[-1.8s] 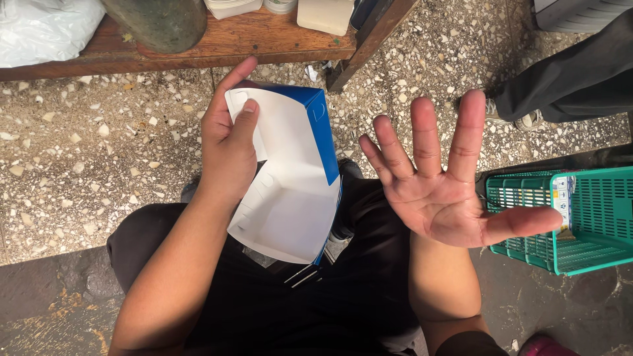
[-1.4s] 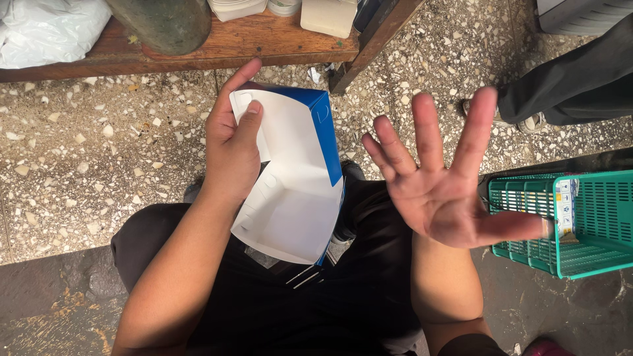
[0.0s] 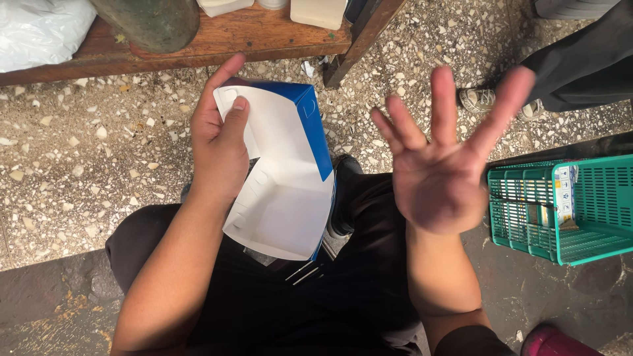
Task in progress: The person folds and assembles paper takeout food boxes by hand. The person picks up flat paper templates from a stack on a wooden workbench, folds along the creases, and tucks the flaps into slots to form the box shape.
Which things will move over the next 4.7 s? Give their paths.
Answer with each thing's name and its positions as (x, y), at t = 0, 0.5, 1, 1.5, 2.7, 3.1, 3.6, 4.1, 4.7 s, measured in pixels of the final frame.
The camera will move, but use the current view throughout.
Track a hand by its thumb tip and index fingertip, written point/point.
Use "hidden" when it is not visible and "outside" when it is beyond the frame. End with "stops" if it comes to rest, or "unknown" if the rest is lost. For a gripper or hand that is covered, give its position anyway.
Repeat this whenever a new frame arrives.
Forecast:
blue and white paper takeout box: (281, 170) (281, 166) (281, 158) (329, 156) (451, 166) outside outside hidden hidden
left hand: (246, 99)/(241, 59) (249, 97)/(246, 56) (249, 92)/(245, 54) (270, 86)/(301, 60) (552, 42)/(518, 49) outside outside unknown
right hand: (459, 167)/(525, 77) (567, 156)/(508, 58) (489, 131)/(439, 152) (389, 97)/(355, 95) (443, 142)/(443, 115) outside unknown

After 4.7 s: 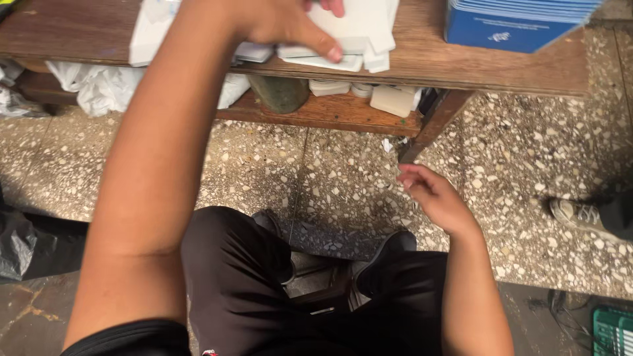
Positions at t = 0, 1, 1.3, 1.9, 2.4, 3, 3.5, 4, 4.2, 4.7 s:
blue and white paper takeout box: (297, 30) (331, 161) (339, 193) (350, 199) (402, 167) (427, 146) (421, 159) (410, 159) (408, 160) (373, 184)
left hand: (338, 56)/(333, 11) (312, 206)/(306, 180) (365, 285)/(367, 271) (382, 155)/(382, 158) (378, 157)/(381, 155) (377, 170)/(383, 161) (377, 172)/(376, 165) (375, 177)/(369, 174) (370, 178)/(364, 173) (349, 158)/(342, 136)
right hand: (410, 182)/(400, 167) (520, 171)/(438, 133) (438, 191)/(409, 154) (404, 168)/(401, 159) (394, 162)/(398, 159) (387, 169)/(390, 161) (387, 170)/(387, 159) (380, 169)/(377, 162) (380, 165)/(383, 161) (379, 156)/(384, 152)

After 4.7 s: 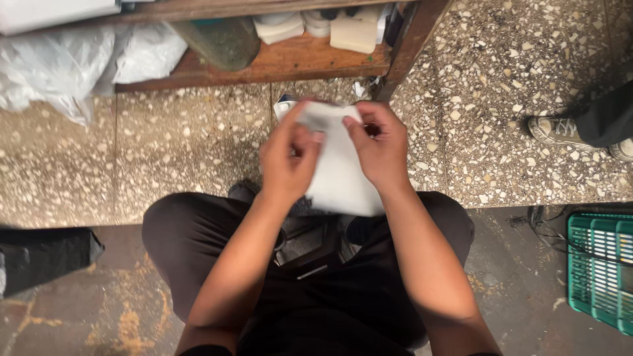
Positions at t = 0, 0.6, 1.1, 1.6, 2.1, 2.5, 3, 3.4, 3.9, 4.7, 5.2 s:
blue and white paper takeout box: (336, 158) (321, 159) (296, 149) (299, 151) (288, 132) (286, 131) (295, 126) (314, 106) (269, 112) stops
left hand: (312, 129)/(299, 105) (316, 126)/(313, 120) (322, 152)/(317, 146) (319, 148)/(317, 140) (315, 144)/(316, 138) (312, 143)/(314, 138) (316, 138)/(321, 130) (310, 126)/(314, 119) (219, 97)/(228, 95) (318, 134)/(314, 124) (321, 132)/(319, 125)
right hand: (348, 120)/(352, 114) (347, 133)/(346, 122) (339, 151)/(342, 142) (327, 152)/(330, 142) (326, 147)/(330, 137) (327, 147)/(327, 140) (326, 150)/(331, 140) (327, 148)/(322, 124) (330, 149)/(329, 132) (335, 139)/(330, 127) (338, 136)/(336, 123)

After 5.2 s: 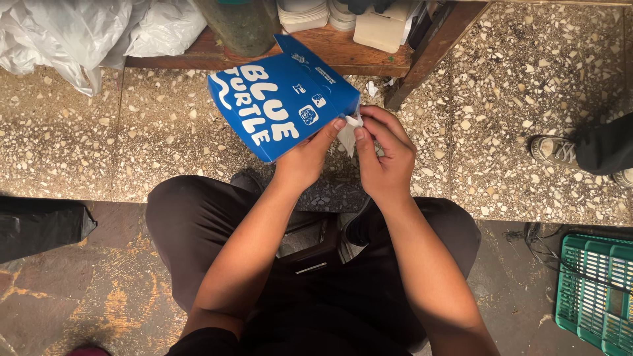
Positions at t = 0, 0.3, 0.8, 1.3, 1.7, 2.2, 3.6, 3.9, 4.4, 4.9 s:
blue and white paper takeout box: (287, 101) (288, 109) (307, 121) (359, 129) (346, 107) (395, 66) (349, 85) (352, 87) (364, 92) (358, 94)
left hand: (340, 124)/(338, 117) (342, 127)/(340, 121) (352, 145)/(358, 129) (300, 105)/(284, 102) (303, 97)/(298, 101) (321, 100)/(326, 102) (306, 95)/(292, 92) (307, 96)/(292, 95) (307, 101)/(304, 86) (312, 104)/(301, 95)
right hand: (358, 129)/(357, 116) (357, 130)/(354, 120) (366, 129)/(372, 118) (395, 108)/(403, 112) (342, 140)/(349, 128) (361, 101)/(378, 95) (329, 102)/(335, 89) (327, 100)/(333, 89) (340, 99)/(345, 89) (341, 102)/(348, 91)

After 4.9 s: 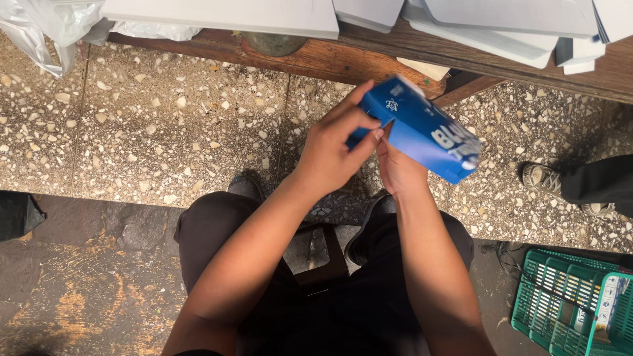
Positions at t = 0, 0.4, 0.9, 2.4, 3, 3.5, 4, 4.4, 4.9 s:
blue and white paper takeout box: (417, 127) (387, 104) (350, 199) (381, 154) (382, 126) (380, 155) (359, 173) (360, 160) (361, 152)
left hand: (375, 134)/(368, 123) (341, 111)/(323, 77) (358, 139)/(358, 123) (371, 126)/(369, 118) (368, 120)/(357, 110) (350, 107)/(343, 86) (360, 117)/(359, 110) (369, 114)/(365, 125) (350, 117)/(347, 121)
right hand: (385, 125)/(393, 113) (407, 107)/(408, 107) (366, 134)/(378, 132) (378, 130)/(384, 126) (359, 149)/(363, 108) (413, 120)/(423, 111) (391, 128)/(395, 123) (383, 138)/(383, 125) (378, 140)/(377, 128)

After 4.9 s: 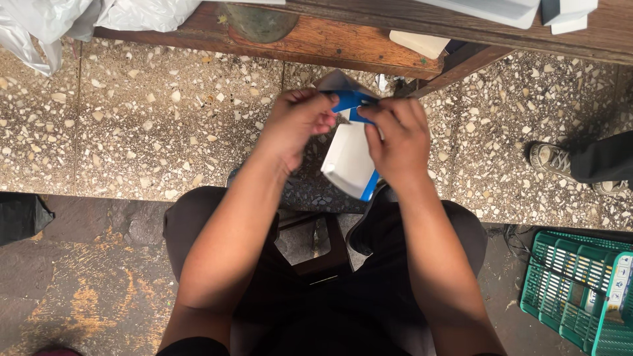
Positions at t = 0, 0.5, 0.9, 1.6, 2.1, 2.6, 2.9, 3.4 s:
blue and white paper takeout box: (350, 138) (342, 145) (329, 108) (326, 81) (354, 68) (399, 100) (382, 120) (375, 152)
left hand: (337, 102)/(334, 106) (361, 107)/(356, 101) (363, 107)/(356, 104) (359, 107)/(356, 98) (339, 88)/(337, 75) (341, 118)/(351, 117) (340, 98)/(345, 78) (346, 81)/(364, 91)
right hand: (368, 125)/(365, 112) (374, 110)/(375, 100) (375, 110)/(376, 99) (371, 113)/(374, 97) (335, 131)/(341, 87) (439, 89)/(449, 62) (410, 110)/(427, 70) (447, 102)/(411, 88)

